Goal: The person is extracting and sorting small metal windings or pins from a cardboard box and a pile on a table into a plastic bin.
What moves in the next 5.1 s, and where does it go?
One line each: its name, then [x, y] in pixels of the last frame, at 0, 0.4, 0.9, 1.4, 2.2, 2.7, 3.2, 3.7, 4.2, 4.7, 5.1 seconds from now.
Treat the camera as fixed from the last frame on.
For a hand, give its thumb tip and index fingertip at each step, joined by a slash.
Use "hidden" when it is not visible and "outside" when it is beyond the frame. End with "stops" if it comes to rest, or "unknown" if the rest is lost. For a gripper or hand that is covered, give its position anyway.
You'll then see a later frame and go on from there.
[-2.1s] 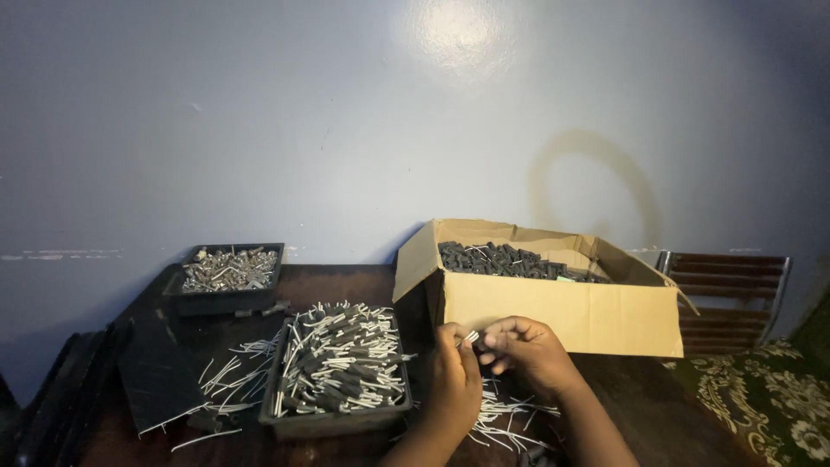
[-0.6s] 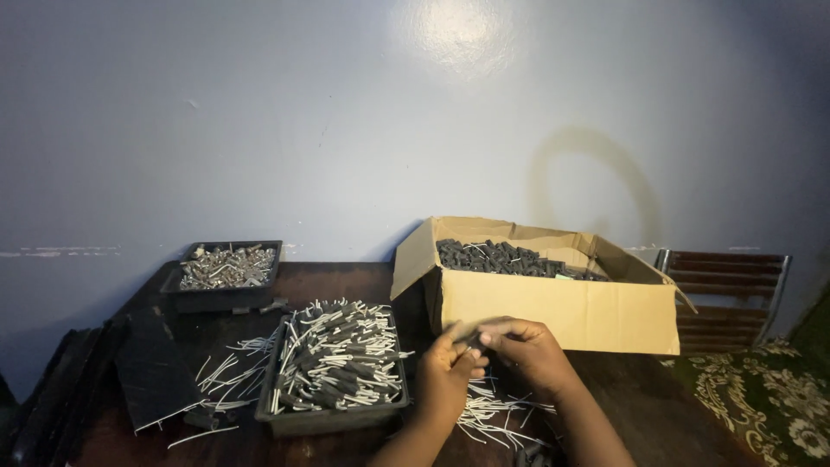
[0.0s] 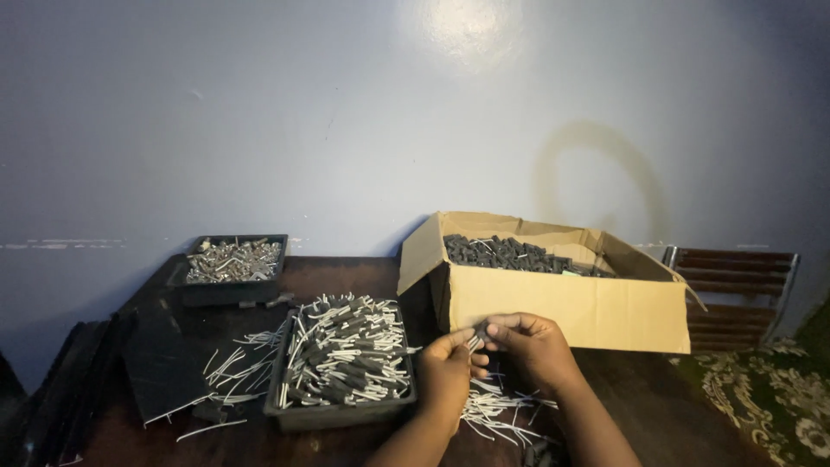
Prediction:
black tray of sleeved white wires: [344, 361] [344, 361] [344, 361] [344, 361] [344, 361] [339, 345] [326, 347] [353, 357] [425, 356] [520, 400] [610, 407]
small black sleeve with white wires: [479, 337] [479, 333] [467, 345] [482, 333] [359, 354] hidden hidden hidden hidden hidden hidden
left hand: [465, 342]/[475, 331] [453, 344]/[454, 332] [458, 344]/[456, 332] [473, 348]/[485, 319] [266, 322]/[258, 325] [274, 369]/[266, 398] [295, 355]/[269, 377] [302, 376]/[267, 384] [362, 359]/[342, 371] [471, 425]/[451, 426] [569, 427]/[542, 432]
right hand: [489, 332]/[485, 325] [493, 327]/[491, 323] [473, 351]/[476, 346] [494, 336]/[494, 333] [358, 361]/[364, 354] [277, 401]/[295, 395] [302, 368]/[309, 339] [390, 297]/[380, 320] [469, 281]/[457, 300] [572, 315]/[543, 336] [666, 324]/[627, 346]

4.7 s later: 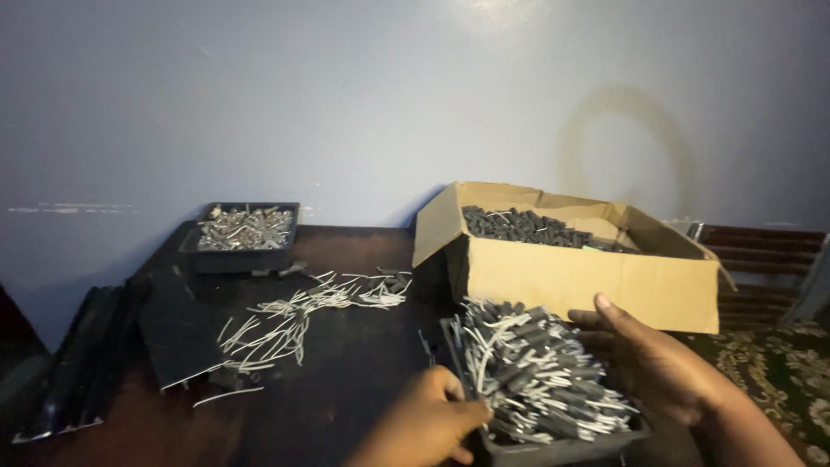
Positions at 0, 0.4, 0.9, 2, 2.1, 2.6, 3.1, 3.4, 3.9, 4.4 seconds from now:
black tray of sleeved white wires: [539, 383] [633, 393] [642, 392] [649, 400] [647, 399] [665, 402] [722, 405] [773, 417] [763, 420] [737, 418]
left hand: [490, 407]/[469, 407] [594, 414]/[565, 418] [623, 431]/[590, 432] [568, 306]/[581, 291] [554, 307]/[554, 289] [582, 348]/[543, 342] [651, 356]/[597, 345] [698, 366]/[637, 356] [677, 363]/[630, 357] [611, 369]/[629, 352]
right hand: [604, 299]/[567, 318] [706, 310]/[656, 331] [704, 312]/[658, 332] [696, 331]/[667, 340] [700, 331]/[670, 338] [719, 332]/[679, 344] [794, 333]/[736, 352] outside/[799, 363] [829, 345]/[782, 366] [805, 339]/[773, 345]

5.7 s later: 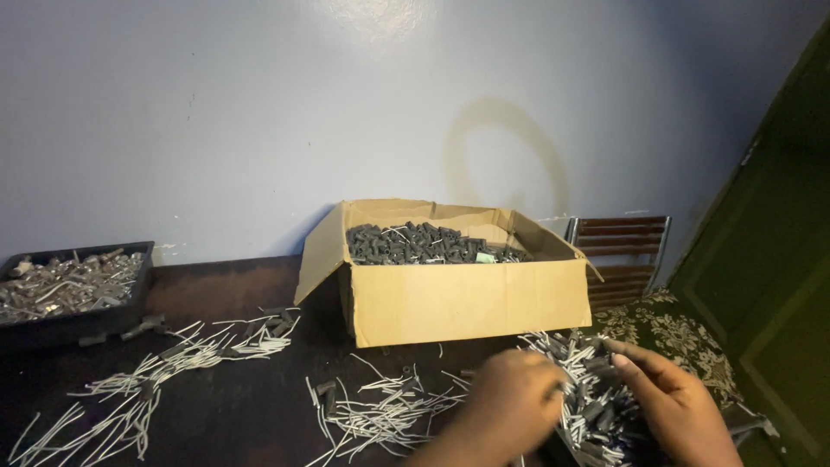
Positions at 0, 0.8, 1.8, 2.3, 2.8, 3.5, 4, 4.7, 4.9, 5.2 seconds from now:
small bunch of white wires: hidden hidden hidden [323, 385] [323, 368] [315, 404] [298, 351] [318, 387] [315, 393] [305, 388]
left hand: [556, 392]/[563, 382] [563, 413]/[545, 357] [323, 401]/[324, 394] [334, 386]/[330, 380] [314, 357]/[319, 366] [303, 435]/[287, 432] [251, 387]/[243, 404] [302, 434]/[281, 407] [297, 391]/[296, 394] [280, 389]/[305, 377]
right hand: [617, 363]/[606, 343] [580, 373]/[580, 339] [314, 399]/[324, 382] [340, 401]/[340, 388] [342, 382]/[338, 383] [322, 409]/[332, 411] [304, 369]/[288, 370] [330, 395]/[345, 412] [321, 415]/[339, 422] [301, 408]/[328, 400]

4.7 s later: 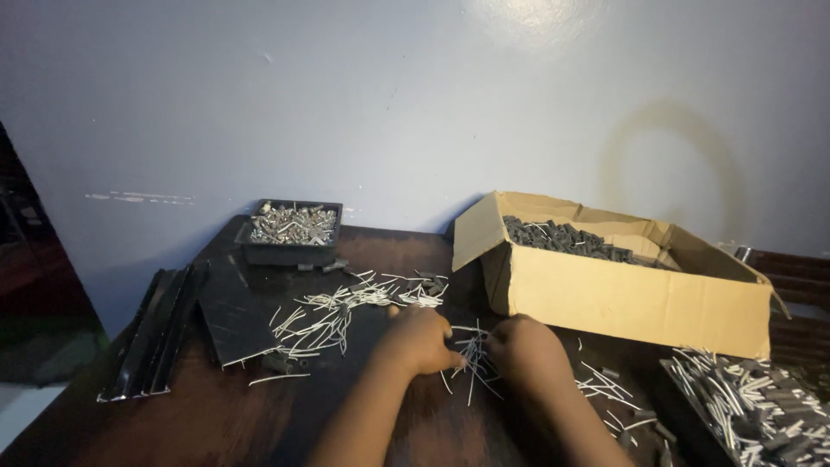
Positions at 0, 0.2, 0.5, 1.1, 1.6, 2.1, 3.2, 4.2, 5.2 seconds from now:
small bunch of white wires: [482, 333] [480, 338] [471, 332] [454, 321] [524, 286] [549, 229] hidden hidden hidden
left hand: [469, 365]/[449, 343] [463, 333]/[458, 337] [445, 330]/[465, 326] [418, 302]/[418, 295] [448, 271]/[459, 277] [426, 308]/[420, 291] [366, 318]/[385, 295] [412, 320]/[414, 315] [420, 303]/[431, 271]
right hand: [493, 342]/[504, 360] [483, 356]/[497, 366] [466, 347]/[486, 348] [460, 326]/[464, 327] [522, 277]/[523, 270] [554, 224]/[558, 216] [422, 312]/[417, 317] [449, 321]/[447, 329] [420, 311]/[434, 329]

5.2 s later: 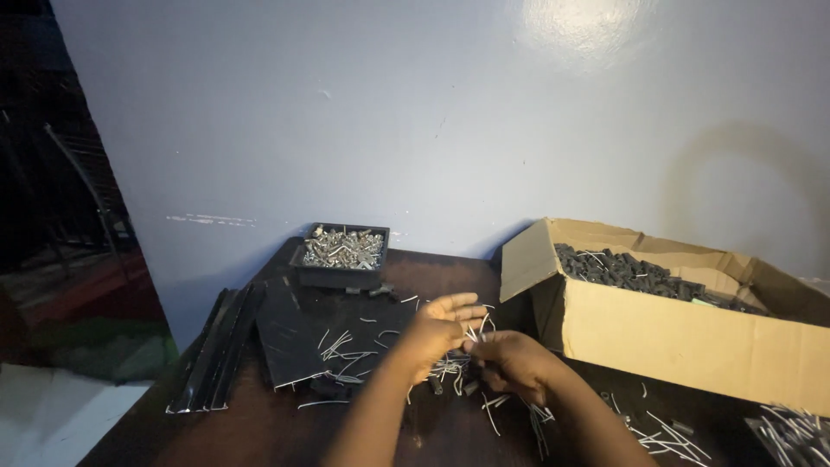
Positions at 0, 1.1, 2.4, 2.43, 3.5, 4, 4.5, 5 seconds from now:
small bunch of white wires: [476, 335] [463, 333] [462, 328] [461, 327] [506, 332] [523, 292] [597, 260] hidden
left hand: [465, 333]/[477, 299] [436, 352]/[439, 347] [450, 337]/[450, 337] [453, 337]/[453, 332] [448, 336]/[457, 328] [497, 336]/[473, 310] [442, 358]/[446, 365] [437, 356]/[445, 353]
right hand: [466, 341]/[480, 362] [463, 337]/[461, 350] [469, 331]/[466, 334] [466, 328]/[465, 336] [506, 303]/[485, 309] [516, 288]/[499, 310] [591, 270]/[613, 250] [474, 362]/[505, 359]

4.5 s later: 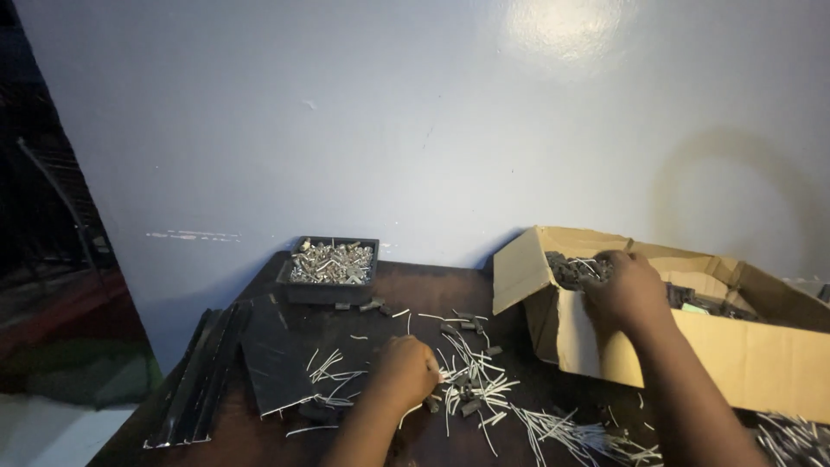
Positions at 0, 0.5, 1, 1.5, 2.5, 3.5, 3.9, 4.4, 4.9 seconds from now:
small bunch of white wires: hidden hidden [428, 347] [401, 319] [412, 334] [454, 336] [455, 316] [472, 325] [464, 325]
left hand: [437, 374]/[441, 381] [432, 372]/[440, 369] [425, 348]/[437, 346] [407, 326]/[403, 340] [415, 346]/[428, 337] [453, 331]/[463, 338] [451, 332]/[453, 325] [334, 378]/[333, 363] [385, 372]/[393, 375]
right hand: [585, 280]/[605, 258] [470, 377]/[501, 373] [482, 332]/[479, 337] [464, 368]/[485, 367] [454, 353]/[453, 347] [447, 317]/[448, 326] [447, 312]/[439, 330] [466, 309]/[459, 309] [451, 319]/[448, 320]

